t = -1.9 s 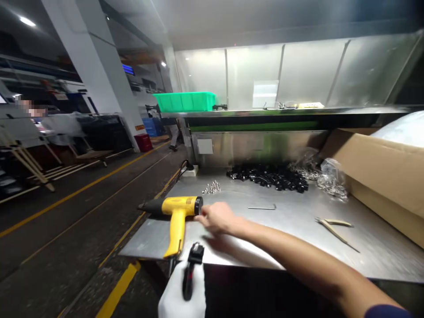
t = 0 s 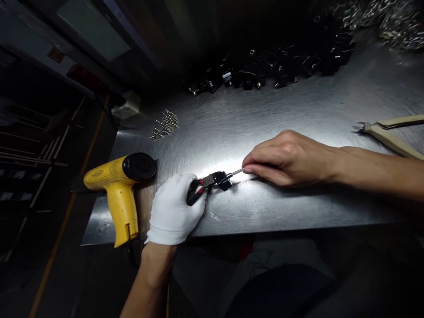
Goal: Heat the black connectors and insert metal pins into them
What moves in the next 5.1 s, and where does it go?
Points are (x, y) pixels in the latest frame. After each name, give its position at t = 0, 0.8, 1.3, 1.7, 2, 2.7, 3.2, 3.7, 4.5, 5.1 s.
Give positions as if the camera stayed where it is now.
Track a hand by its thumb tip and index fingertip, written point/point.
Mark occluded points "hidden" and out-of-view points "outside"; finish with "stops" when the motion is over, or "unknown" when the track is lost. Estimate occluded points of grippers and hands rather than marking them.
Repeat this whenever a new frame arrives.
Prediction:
red and black cutting pliers: (199, 186) (212, 179) (214, 179) (210, 183) (207, 191) (214, 191) (210, 192) (206, 188) (198, 193) (195, 193)
black connector: (222, 181) (230, 172) (231, 169) (228, 176) (228, 187) (236, 195) (232, 192) (227, 184) (216, 181) (209, 181)
thin L-shaped metal rod: (237, 172) (243, 165) (243, 163) (240, 168) (242, 179) (248, 192) (247, 184) (248, 179) (198, 133) hidden
small metal pin insert: hidden hidden hidden hidden hidden (252, 196) (248, 197) (245, 186) (183, 138) hidden
left hand: (199, 188)/(196, 191) (204, 188)/(202, 191) (205, 191)/(203, 196) (205, 191)/(201, 196) (202, 196)/(200, 198) (205, 196)/(204, 192) (203, 196)/(203, 193) (197, 192)/(199, 194) (188, 202)/(190, 201) (184, 202)/(190, 199)
right hand: (251, 171)/(246, 173) (255, 166)/(254, 172) (256, 166)/(268, 177) (258, 171)/(257, 176) (262, 183)/(273, 187) (265, 196)/(266, 197) (264, 186)/(266, 192) (255, 186)/(258, 191) (190, 142)/(195, 136) unknown

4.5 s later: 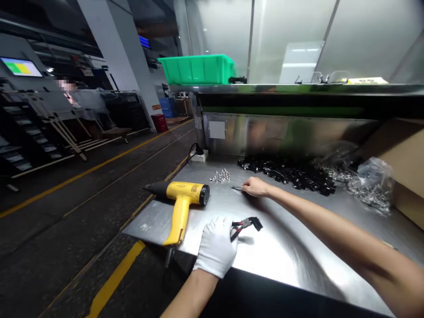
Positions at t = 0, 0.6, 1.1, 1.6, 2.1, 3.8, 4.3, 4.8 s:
red and black cutting pliers: (240, 227) (239, 226) (240, 223) (240, 224) (240, 225) outside (271, 250) (217, 200)
black connector: (256, 223) (254, 220) (254, 218) (255, 218) (255, 218) outside hidden hidden
thin L-shaped metal rod: (239, 189) hidden hidden hidden hidden (280, 174) (318, 197) (251, 202)
left hand: (232, 230)/(231, 231) (229, 229)/(230, 230) (231, 228)/(231, 230) (231, 228)/(230, 229) (230, 228)/(229, 231) outside outside (210, 225)/(209, 216)

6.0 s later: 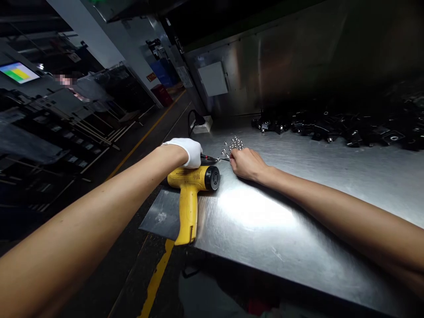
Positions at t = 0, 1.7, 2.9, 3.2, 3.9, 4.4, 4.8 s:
red and black cutting pliers: (209, 160) (206, 157) (194, 157) (193, 152) (281, 211) (263, 219) (263, 218)
thin L-shaped metal rod: (226, 159) (220, 154) hidden hidden (266, 173) (241, 168) (236, 155)
left hand: (197, 167)/(198, 161) (197, 165)/(196, 160) (186, 167)/(186, 163) (192, 163)/(188, 158) (286, 219)/(269, 208) (266, 226)/(254, 212) (263, 224)/(254, 217)
right hand: (230, 164)/(233, 159) (225, 158)/(226, 150) (204, 152)/(203, 145) unknown

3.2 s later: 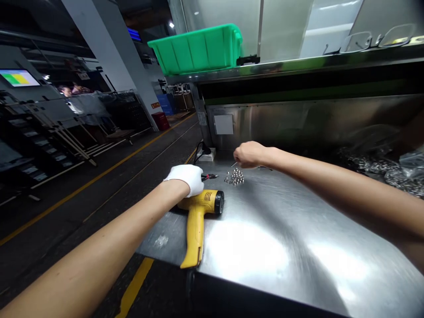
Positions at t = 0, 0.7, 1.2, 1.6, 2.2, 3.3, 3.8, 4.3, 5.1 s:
red and black cutting pliers: (207, 177) (280, 233) (266, 240) (267, 239) (266, 238) (262, 239) (251, 237) (244, 223) (285, 163)
thin L-shaped metal rod: hidden (266, 201) (243, 195) (239, 184) hidden (277, 201) (307, 215) (305, 214) (314, 212)
left hand: (207, 185)/(201, 181) (286, 240)/(269, 232) (269, 246)/(258, 234) (267, 244)/(259, 239) (266, 242)/(258, 234) (261, 247)/(256, 233) (251, 246)/(251, 229) (239, 233)/(238, 227) (281, 159)/(280, 157)

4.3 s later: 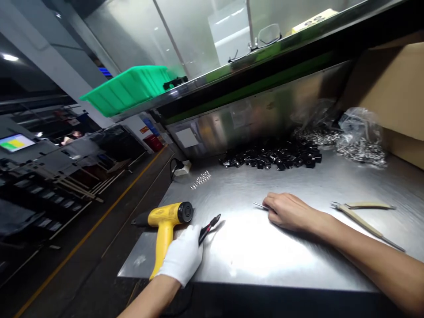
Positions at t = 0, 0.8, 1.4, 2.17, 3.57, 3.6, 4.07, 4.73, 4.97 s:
yellow heat gun: (166, 217) (166, 217) (166, 217) (166, 217) (166, 217) (166, 217) (171, 224) (259, 200) (260, 197)
red and black cutting pliers: (208, 229) (242, 162) (247, 163) (206, 261) outside outside outside (168, 274) (176, 259)
black connector: hidden hidden (254, 161) (217, 231) (175, 306) (162, 307) outside (180, 253) (186, 242)
thin L-shaped metal rod: (261, 207) (262, 204) (262, 205) (271, 202) (267, 225) (267, 225) (267, 225) hidden hidden
left hand: (201, 241)/(203, 235) (236, 160)/(238, 157) (242, 161)/(241, 161) (215, 264)/(216, 262) outside outside outside (163, 291)/(184, 291) (172, 267)/(188, 276)
right hand: (268, 213)/(270, 212) (273, 209)/(268, 211) (273, 210)/(269, 212) (278, 205)/(274, 203) (162, 274)/(175, 266) (161, 265)/(175, 263) (169, 243)/(177, 238) (278, 239)/(271, 228) (276, 229)/(271, 226)

